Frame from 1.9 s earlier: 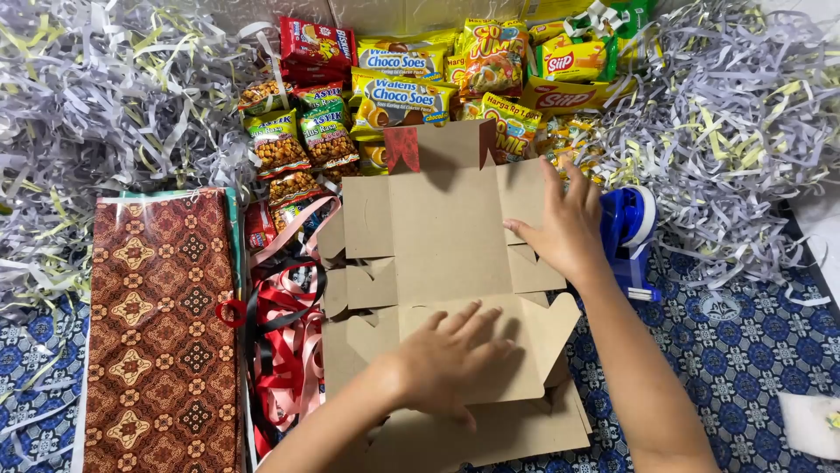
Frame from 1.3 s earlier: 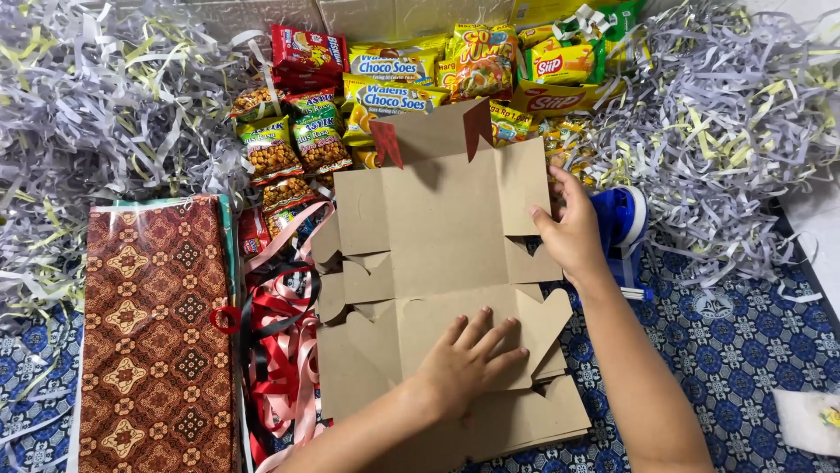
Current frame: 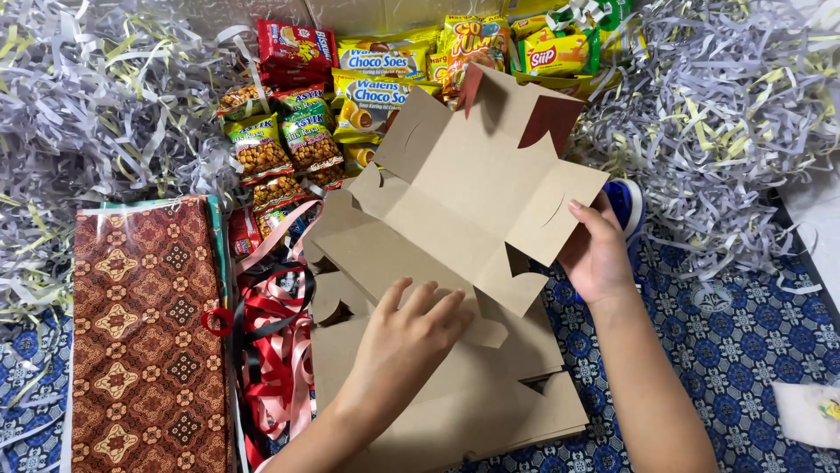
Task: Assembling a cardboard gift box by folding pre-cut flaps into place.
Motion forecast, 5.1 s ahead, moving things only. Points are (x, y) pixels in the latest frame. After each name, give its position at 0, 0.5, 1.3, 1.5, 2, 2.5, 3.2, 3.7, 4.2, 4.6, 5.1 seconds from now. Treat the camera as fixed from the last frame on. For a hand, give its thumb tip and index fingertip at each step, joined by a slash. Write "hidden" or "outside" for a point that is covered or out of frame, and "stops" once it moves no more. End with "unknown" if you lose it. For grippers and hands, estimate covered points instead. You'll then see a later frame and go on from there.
brown die-cut cardboard box with red exterior: (453, 210) (443, 210) (428, 234) (425, 237) (424, 211) (414, 192) (418, 182) (418, 180) (416, 169) (412, 171) (401, 169)
left hand: (441, 330)/(462, 301) (416, 313)/(416, 308) (324, 237)/(328, 201) (339, 245)/(334, 187) (320, 170)/(349, 139) (470, 336)/(464, 260) (415, 273)/(387, 251) (388, 251)/(361, 226) (430, 262)/(412, 253) (424, 272)/(424, 267) (420, 276)/(418, 276)
right hand: (576, 210)/(575, 177) (556, 241)/(575, 199) (466, 377)/(439, 340) (483, 384)/(478, 377) (506, 289)/(493, 264) (516, 255)/(514, 226) (489, 267)/(470, 270) (486, 251)/(469, 255) (510, 230)/(504, 212) (530, 208)/(534, 187) (501, 230)/(496, 206)

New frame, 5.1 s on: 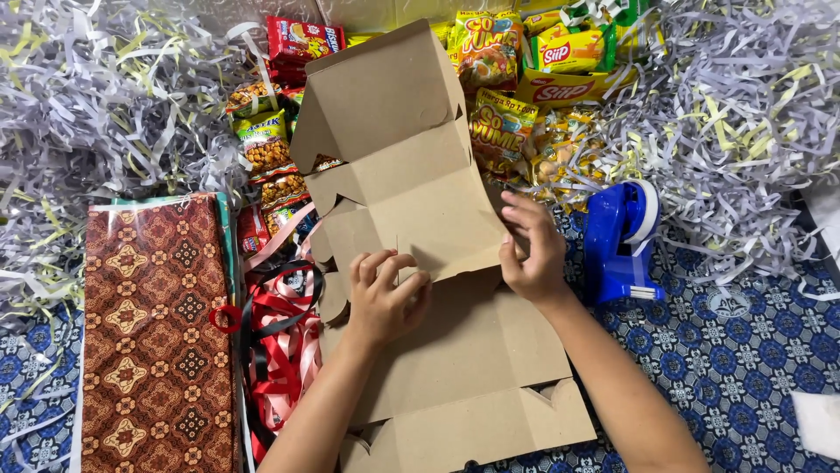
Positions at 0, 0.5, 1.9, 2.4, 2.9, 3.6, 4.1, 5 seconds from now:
left hand: (425, 279)/(423, 279) (423, 278)/(421, 276) (433, 288)/(446, 273) (433, 289)/(450, 271) (438, 293)/(446, 271) (439, 313)/(443, 299) (435, 307)/(435, 298) (409, 290)/(417, 270)
right hand: (508, 234)/(504, 209) (495, 237)/(479, 227) (507, 202)/(477, 172) (489, 251)/(468, 229) (472, 276)/(446, 250) (458, 286)/(425, 275) (460, 294)/(433, 284) (467, 275)/(447, 276)

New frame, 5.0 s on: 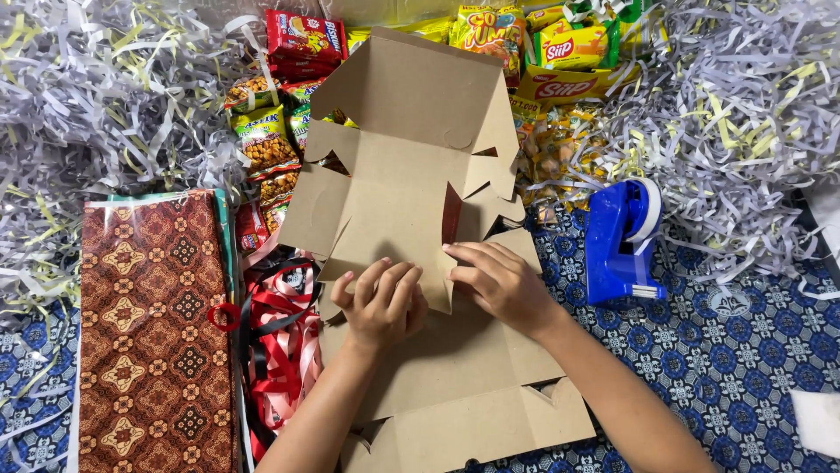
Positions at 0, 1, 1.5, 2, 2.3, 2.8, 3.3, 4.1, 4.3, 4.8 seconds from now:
brown die-cut cardboard box with red exterior: (407, 171) (404, 168) (403, 170) (405, 169) (406, 166) (433, 171) (444, 175) stops
left hand: (411, 287)/(419, 267) (410, 290)/(419, 281) (412, 291)/(416, 285) (442, 315)/(425, 294) (433, 292)/(433, 285) (404, 275)/(425, 272) (438, 283)/(417, 276) (428, 274)/(424, 280) (426, 275)/(420, 284) (431, 272)/(417, 285)
right hand: (469, 272)/(449, 273) (475, 286)/(459, 286) (462, 297)/(474, 296) (500, 271)/(465, 254) (489, 265)/(489, 270) (448, 289)/(476, 287) (493, 265)/(458, 273) (488, 245)/(455, 252) (481, 241)/(451, 247) (472, 245)/(461, 246)

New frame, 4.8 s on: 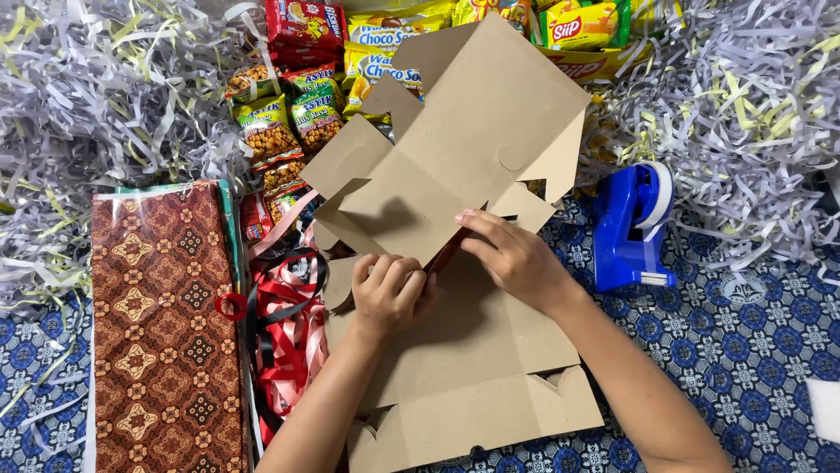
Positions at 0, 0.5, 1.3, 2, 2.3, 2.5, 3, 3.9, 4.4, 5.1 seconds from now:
left hand: (431, 267)/(418, 281) (426, 272)/(434, 248) (421, 276)/(434, 270) (430, 269)/(430, 275) (435, 267)/(426, 276) (435, 265)/(429, 275) (445, 264)/(443, 261) (438, 269)/(432, 271) (438, 297)/(426, 261) (367, 238)/(338, 205)
right hand: (473, 239)/(461, 240) (475, 239)/(454, 236) (477, 242)/(459, 244) (479, 244)/(458, 248) (480, 246)/(460, 250) (483, 243)/(464, 250) (480, 241)/(462, 250) (489, 224)/(489, 207) (502, 220)/(478, 219) (530, 218)/(537, 236)

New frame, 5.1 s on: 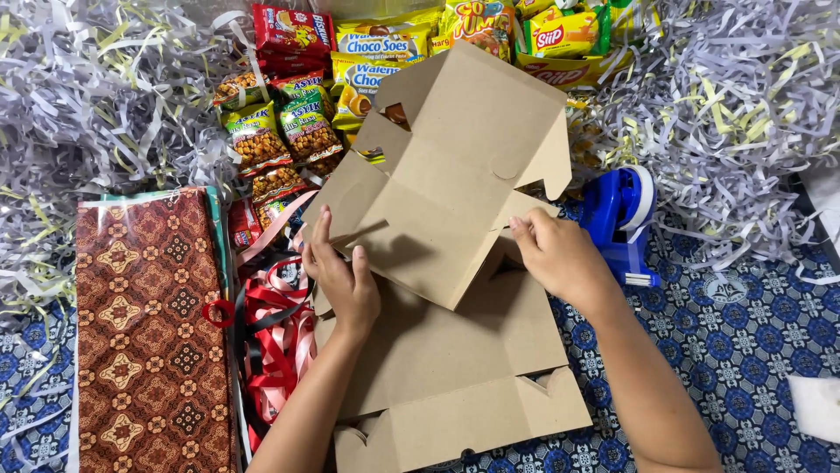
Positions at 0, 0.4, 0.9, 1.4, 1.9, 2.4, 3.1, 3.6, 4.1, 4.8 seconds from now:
brown die-cut cardboard box with red exterior: (441, 187) (442, 191) (439, 184) (432, 173) (426, 165) (416, 165) stops
left hand: (359, 245)/(330, 212) (375, 257)/(369, 242) (420, 285)/(408, 263) (420, 271)/(409, 228) (355, 244)/(353, 218) (356, 256)/(383, 246) (425, 269)/(425, 257) (420, 269)/(412, 268) (407, 253)/(398, 254) (411, 251)/(365, 207)
right hand: (520, 223)/(528, 241) (526, 225)/(544, 208) (526, 193)/(515, 198) (514, 212)/(537, 200) (518, 240)/(520, 206) (521, 205)/(528, 178) (473, 253)/(464, 231) (468, 283)/(453, 255) (477, 297)/(467, 286) (466, 266)/(444, 271)

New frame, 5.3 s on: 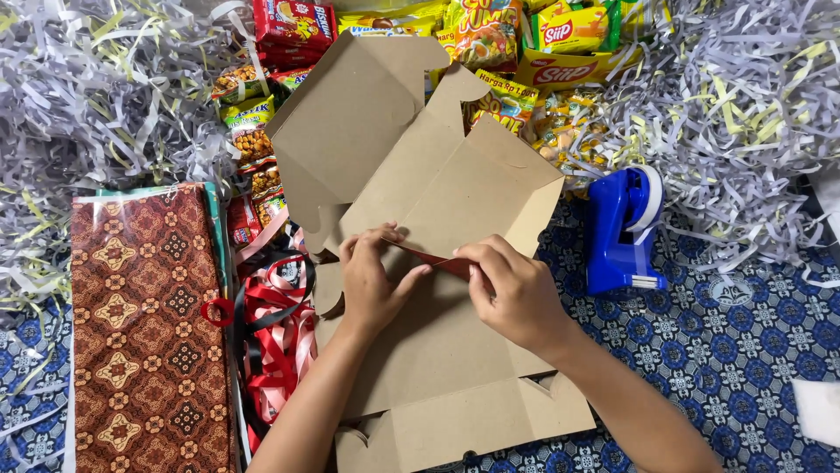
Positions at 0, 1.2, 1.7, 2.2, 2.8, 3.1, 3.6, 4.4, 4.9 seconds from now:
right hand: (475, 263)/(458, 257) (465, 265)/(467, 272) (464, 265)/(466, 272) (470, 265)/(473, 275) (461, 273)/(457, 265) (460, 276)/(459, 270) (453, 275)/(456, 266) (474, 290)/(472, 282) (465, 277)/(460, 280)

